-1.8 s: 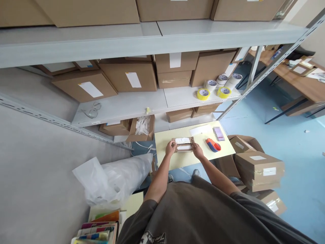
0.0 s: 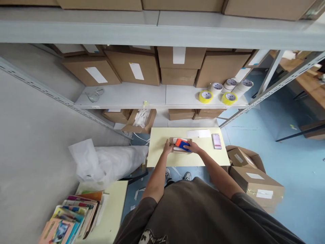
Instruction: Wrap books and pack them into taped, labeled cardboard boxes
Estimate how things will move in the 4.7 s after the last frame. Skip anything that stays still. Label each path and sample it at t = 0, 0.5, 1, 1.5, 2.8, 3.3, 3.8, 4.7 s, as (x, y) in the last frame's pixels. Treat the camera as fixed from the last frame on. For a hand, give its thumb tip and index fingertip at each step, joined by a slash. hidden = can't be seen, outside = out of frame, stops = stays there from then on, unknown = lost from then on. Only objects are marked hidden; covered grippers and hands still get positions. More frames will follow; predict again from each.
orange and blue tape dispenser: (183, 144) (183, 146) (186, 145) (187, 143) (190, 144) (188, 145) (188, 144) (206, 149)
left hand: (173, 143)/(170, 138) (178, 142)/(178, 142) (180, 140)/(179, 141) (179, 138)/(179, 139) (161, 138)/(163, 138) (164, 142)/(165, 143) (168, 142)/(166, 142) (172, 141)/(171, 140)
right hand: (183, 147)/(185, 146) (185, 148)/(187, 148) (187, 148)/(186, 145) (188, 143)/(189, 143) (190, 144)/(195, 146) (188, 145)/(192, 146) (187, 145)/(190, 143) (206, 149)/(210, 150)

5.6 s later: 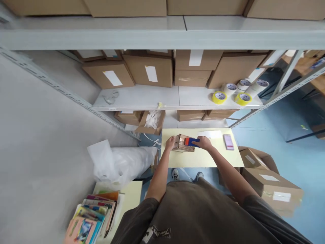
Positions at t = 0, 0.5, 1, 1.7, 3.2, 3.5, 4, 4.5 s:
small cardboard box: (183, 144) (187, 144) (189, 145) (193, 146) (190, 143) (185, 143) (189, 142) (190, 142)
orange and blue tape dispenser: (192, 142) (193, 141) (232, 151) (198, 143) (206, 142) (191, 139) (212, 143) hidden
left hand: (175, 137)/(175, 139) (184, 139)/(184, 141) unknown
right hand: (192, 142)/(197, 142) (193, 142)/(197, 141) (232, 151)/(237, 152) (200, 143)/(203, 144) (207, 142)/(212, 144) (191, 140)/(196, 140) (212, 143)/(216, 144) unknown

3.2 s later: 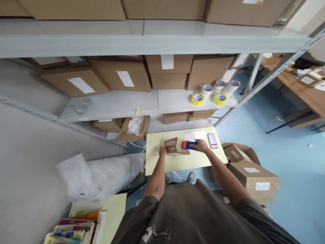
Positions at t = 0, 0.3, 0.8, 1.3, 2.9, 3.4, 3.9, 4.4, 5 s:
orange and blue tape dispenser: (190, 145) (175, 144) (196, 145) hidden (197, 153) stops
white shipping label: (189, 136) (189, 136) (189, 136) (189, 136) (189, 136) (189, 136) (191, 133) (192, 134) (183, 132)
left hand: (166, 143)/(165, 144) (164, 142)/(164, 142) (171, 144)/(170, 144) (171, 144)/(171, 145) (171, 149)/(166, 144) (190, 137)/(189, 133) (190, 135)/(189, 134) (191, 133)/(189, 134) (180, 130)/(179, 133)
right hand: (190, 145)/(195, 146) (174, 144)/(179, 144) (194, 146)/(199, 146) unknown

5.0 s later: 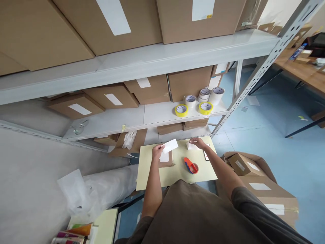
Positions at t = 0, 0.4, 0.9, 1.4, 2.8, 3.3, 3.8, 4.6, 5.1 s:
white shipping label: (170, 146) (176, 147) (162, 146) (152, 150) (164, 151) (167, 150) (168, 149) (172, 149) (144, 146)
left hand: (166, 144)/(166, 147) (178, 150)/(179, 148) (158, 150)/(158, 151) (145, 154)/(147, 155) (161, 156)/(163, 154) (163, 155)/(164, 154) (165, 155)/(166, 153) (169, 152)/(171, 154) (139, 148)/(142, 148)
right hand: (189, 141)/(189, 142) (179, 145)/(179, 149) (167, 150)/(169, 152) (156, 158)/(159, 159) (162, 155)/(163, 158) (162, 155)/(164, 158) (164, 155)/(166, 157) (172, 152)/(175, 155) (167, 148)/(171, 144)

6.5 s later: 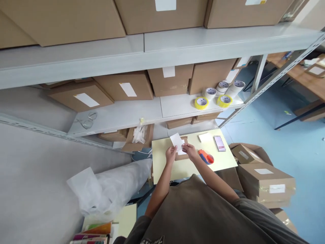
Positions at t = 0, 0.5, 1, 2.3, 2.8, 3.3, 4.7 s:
small cardboard box: (181, 150) (181, 150) (180, 148) (169, 148) (191, 135) (239, 151) (240, 152)
left hand: (178, 146)/(176, 148) (182, 149)/(180, 154) (180, 151)/(176, 154) (168, 155)/(162, 148) (193, 146)/(189, 135) (256, 158)/(252, 148) (195, 143)/(192, 137)
right hand: (182, 145)/(183, 146) (186, 150)/(187, 150) (187, 152)/(188, 152) (171, 156)/(172, 153) (195, 148)/(196, 143) unknown

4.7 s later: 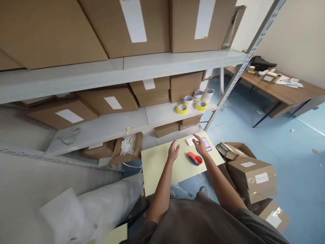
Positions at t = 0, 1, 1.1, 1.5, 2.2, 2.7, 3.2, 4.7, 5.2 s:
orange and blue tape dispenser: (194, 159) (195, 158) (195, 159) (194, 153) (187, 149) (180, 149) (181, 148) (165, 116) (169, 114)
left hand: (180, 145)/(178, 140) (189, 166)/(186, 161) (189, 168)/(185, 162) (186, 160)/(183, 155) (178, 145)/(178, 144) (169, 144)/(171, 143) (162, 141)/(165, 141) (152, 143)/(145, 137) (154, 148)/(150, 143)
right hand: (193, 140)/(192, 135) (194, 164)/(193, 160) (194, 164)/(193, 161) (196, 158)/(195, 154) (187, 152)/(190, 148) (181, 153)/(186, 149) (181, 150)/(186, 149) (166, 119)/(166, 116) (170, 134)/(167, 129)

